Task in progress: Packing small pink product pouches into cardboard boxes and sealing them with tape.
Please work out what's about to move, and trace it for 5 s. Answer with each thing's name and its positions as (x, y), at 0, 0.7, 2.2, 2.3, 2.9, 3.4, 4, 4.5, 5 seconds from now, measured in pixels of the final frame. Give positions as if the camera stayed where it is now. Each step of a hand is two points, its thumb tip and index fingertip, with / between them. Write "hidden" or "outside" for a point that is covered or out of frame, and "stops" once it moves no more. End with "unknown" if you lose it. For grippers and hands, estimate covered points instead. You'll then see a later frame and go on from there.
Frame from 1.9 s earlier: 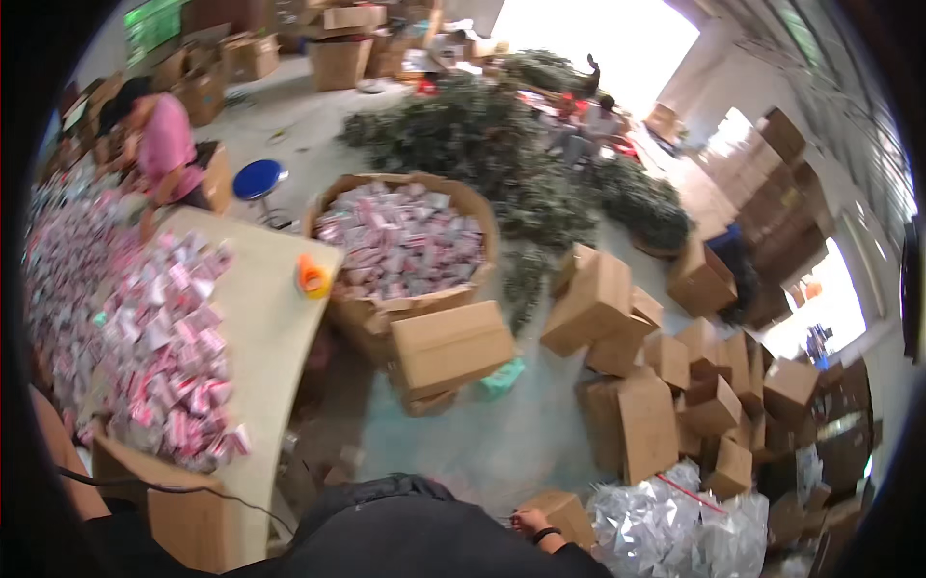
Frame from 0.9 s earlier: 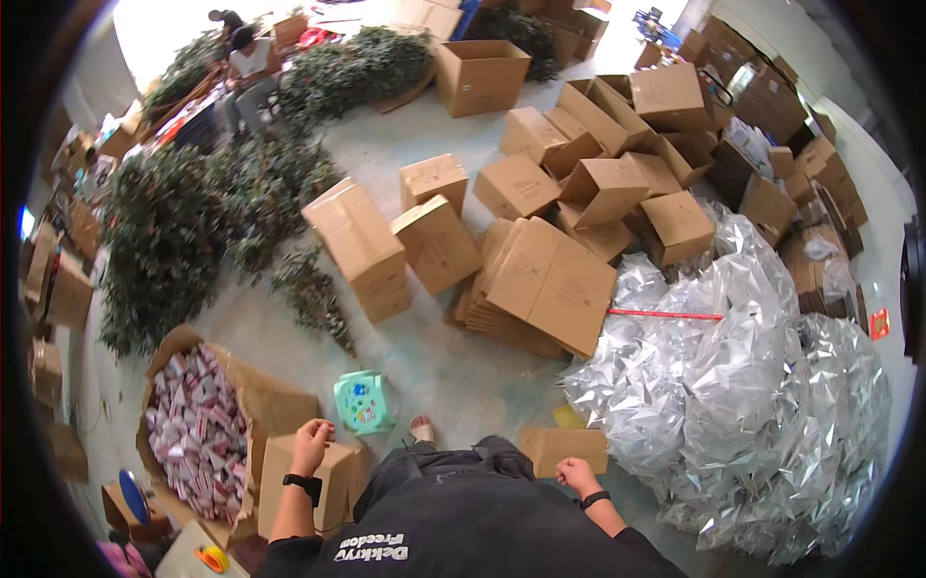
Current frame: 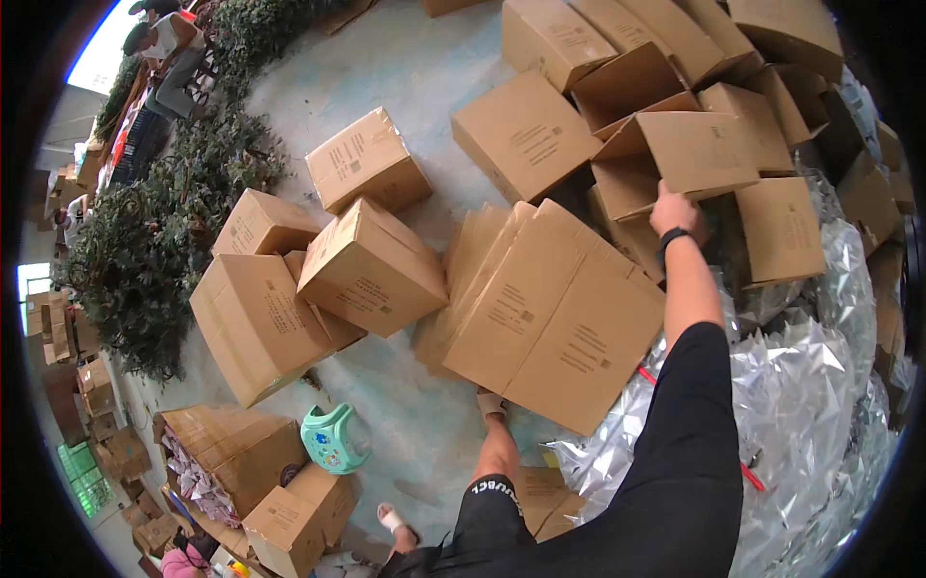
open brown cardboard box: (673, 162) (736, 403) (563, 315) (551, 322) (535, 376) (427, 297) (484, 399) (525, 396) (596, 328)
orange and yellow tape dispenser: (303, 275) (303, 275) (303, 275) (303, 275) (303, 275) (561, 242) (616, 393) (605, 400) hidden
left hand: outside (291, 518)/(293, 522) (371, 476)/(370, 480) (373, 455)/(372, 460) (492, 396)/(469, 353) (354, 339)/(362, 321) (408, 405)/(413, 374) (457, 380)/(463, 355) (502, 303)/(504, 278)
right hand: (662, 204)/(661, 189) (743, 433)/(742, 435) (602, 421)/(619, 441) (568, 427)/(584, 446) (530, 514)/(546, 511) (579, 225)/(594, 232) (622, 396)/(627, 394) (583, 450)/(573, 453) (619, 426)/(611, 417)

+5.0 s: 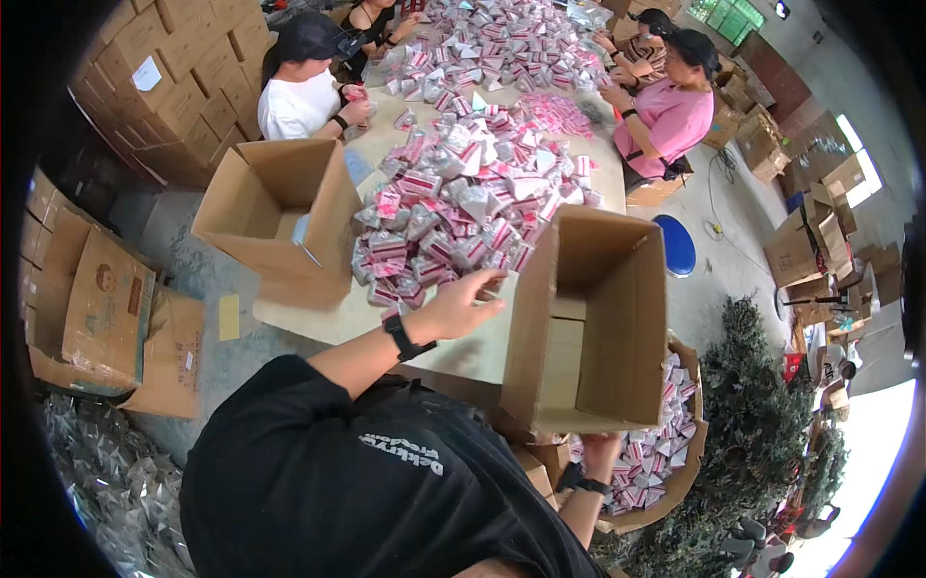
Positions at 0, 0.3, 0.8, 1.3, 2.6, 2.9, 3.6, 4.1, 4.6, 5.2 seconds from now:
open brown cardboard box: (590, 325) (667, 434) (667, 434) (667, 434) (667, 434) (667, 434) (658, 440) (655, 433) (647, 409) (647, 409)
bunch of pink pouches: hidden hidden hidden (529, 286) (663, 466) (627, 490) hidden hidden hidden hidden
left hand: (496, 303)/(497, 277) (395, 267)/(393, 242) (242, 344)/(244, 338) (305, 439)/(308, 436) (442, 399)/(451, 398) (449, 398)/(456, 397) (465, 407)/(472, 405) (461, 412)/(469, 411) (433, 406)/(433, 389) (438, 401)/(439, 391)
right hand: (616, 422)/(608, 413) (776, 419)/(773, 408) (520, 225)/(536, 215) (522, 267)/(525, 268) (681, 453)/(687, 456) (637, 480)/(645, 477) (686, 523)/(683, 523) (728, 477)/(728, 474) (544, 443)/(554, 425) (494, 335)/(499, 323)

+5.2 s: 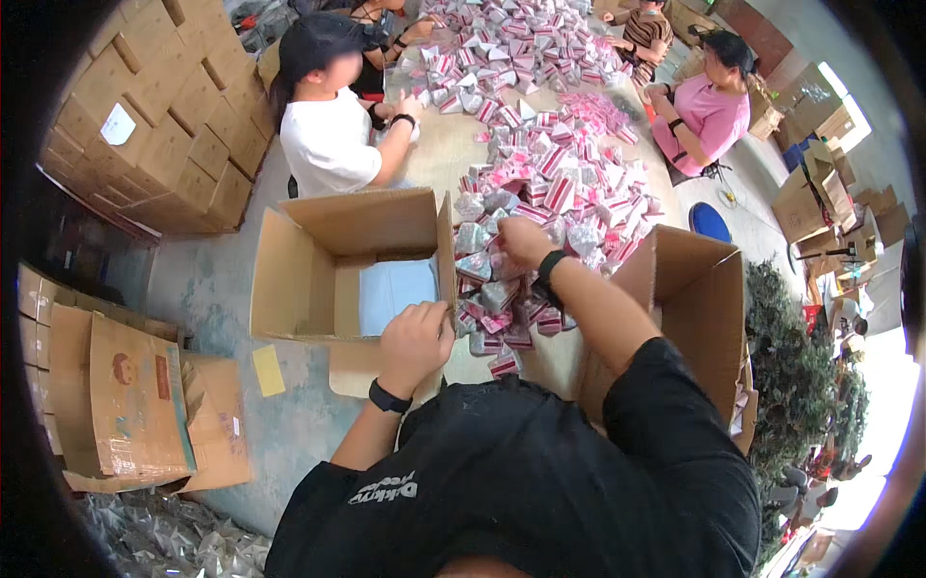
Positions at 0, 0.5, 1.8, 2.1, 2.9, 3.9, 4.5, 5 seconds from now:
bunch of pink pouches: (499, 260) (623, 211) hidden hidden hidden hidden hidden hidden
bunch of pink pouches: hidden hidden hidden hidden (574, 261) (765, 297) (755, 347) (757, 368)
left hand: (446, 322)/(445, 310) (444, 318)/(443, 309) (441, 320)/(440, 311) (448, 310)/(449, 301) (451, 311)/(449, 305) (439, 306)/(441, 298) (434, 301)/(435, 293) (433, 300)/(434, 294)
right hand: (502, 244)/(506, 231) (670, 178)/(679, 160) (833, 279)/(822, 262) (327, 292)/(401, 207) (576, 248)/(588, 253) (812, 298)/(816, 276) (785, 360)/(793, 327) (799, 380)/(805, 372)

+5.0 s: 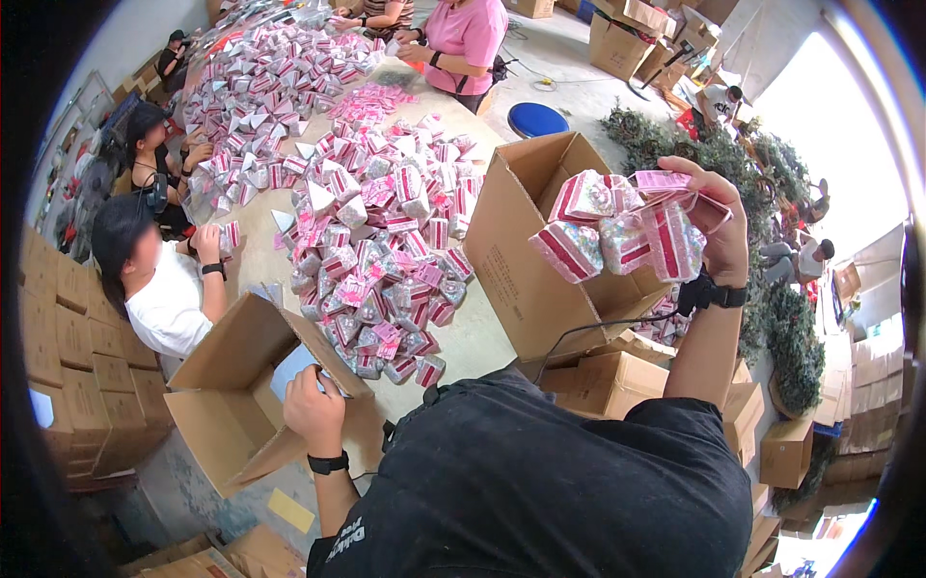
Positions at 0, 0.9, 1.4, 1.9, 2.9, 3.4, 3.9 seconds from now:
bunch of pink pouches: (629, 224) (594, 218) (575, 205) (607, 180) (382, 309) (333, 313) (358, 276)
left hand: (319, 376)/(316, 370) (319, 375)/(315, 371) (321, 378)/(318, 373) (321, 376)/(318, 371) (357, 289)/(357, 258) (278, 284)/(276, 259) (314, 253)/(302, 235)
right hand: (687, 201)/(687, 190) (624, 187)/(608, 166) (601, 177)/(581, 171) (650, 127)/(630, 123) (379, 206)/(346, 207) (366, 214)/(332, 207) (380, 224)/(357, 212)

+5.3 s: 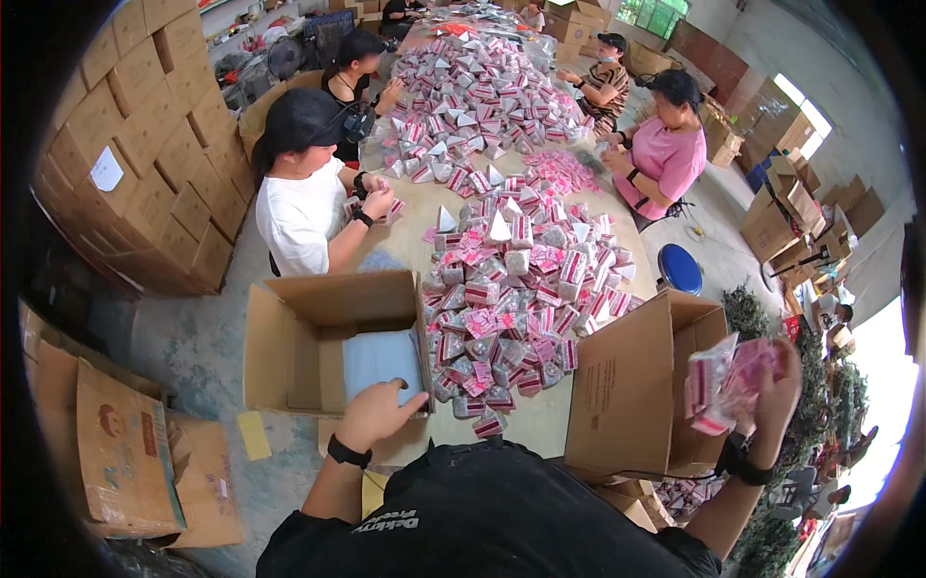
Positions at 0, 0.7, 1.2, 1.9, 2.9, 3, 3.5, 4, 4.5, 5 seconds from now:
bunch of pink pouches: hidden hidden hidden (473, 335) (654, 256) (707, 248) (667, 338) (675, 383) hidden hidden
left hand: (418, 390)/(399, 382) (414, 373)/(402, 363) (413, 369)/(403, 359) (409, 369)/(400, 363) (406, 369)/(398, 363) (406, 366)/(399, 359) (402, 365)/(397, 358) (386, 367)/(380, 356) (606, 417)/(630, 387) (656, 463)/(658, 433)
right hand: (769, 364)/(776, 340) (680, 394)/(684, 387) (510, 326)/(526, 314) (481, 343)/(493, 326) (715, 254)/(712, 237) (763, 241)/(763, 228) (692, 322)/(693, 324) (728, 385)/(731, 378) (686, 479)/(695, 463) (690, 460)/(697, 452)

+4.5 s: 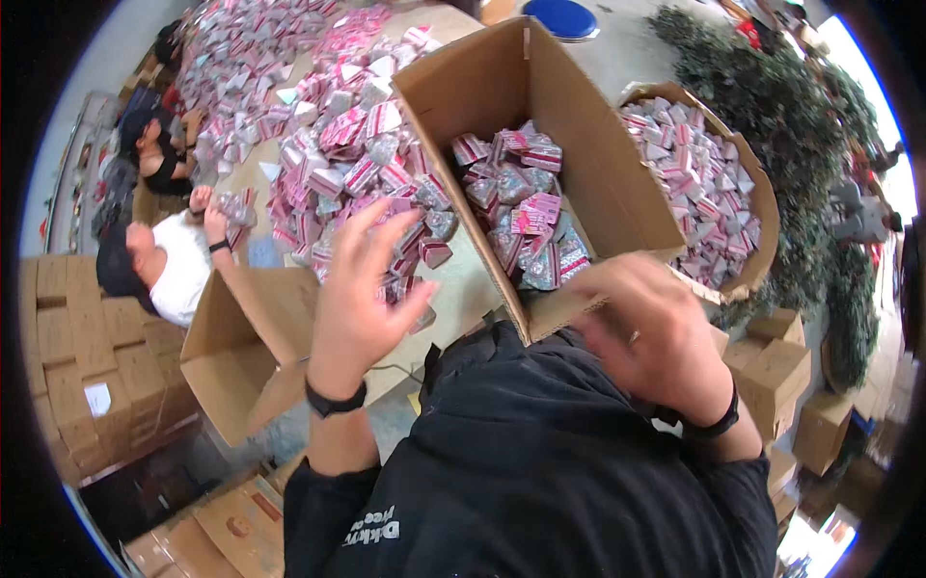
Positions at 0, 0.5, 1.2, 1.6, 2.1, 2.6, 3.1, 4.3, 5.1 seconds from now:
open brown cardboard box: (535, 181) (545, 170) (582, 188) (561, 186) (544, 175) (539, 156) (540, 175) (417, 265) (362, 311)
white paper sheet: (282, 333) (282, 333) (282, 333) (282, 333) (282, 333) (282, 333) (282, 333) (331, 328) (240, 370)
left hand: (418, 281)/(410, 228) (554, 299)/(531, 254) (577, 206)/(546, 168) (519, 240)/(527, 227) (463, 215)/(472, 204) (324, 300)/(281, 289) (300, 355)/(290, 346) (324, 325)/(311, 328) (217, 365)/(222, 353)
right hand: (582, 336)/(583, 303) (637, 261)/(644, 243) (665, 280)/(686, 275) (667, 289)/(684, 293) (642, 250)/(668, 272) (663, 193)/(669, 216) (666, 168)/(683, 196) (493, 321)/(529, 347) (355, 353)/(368, 358)

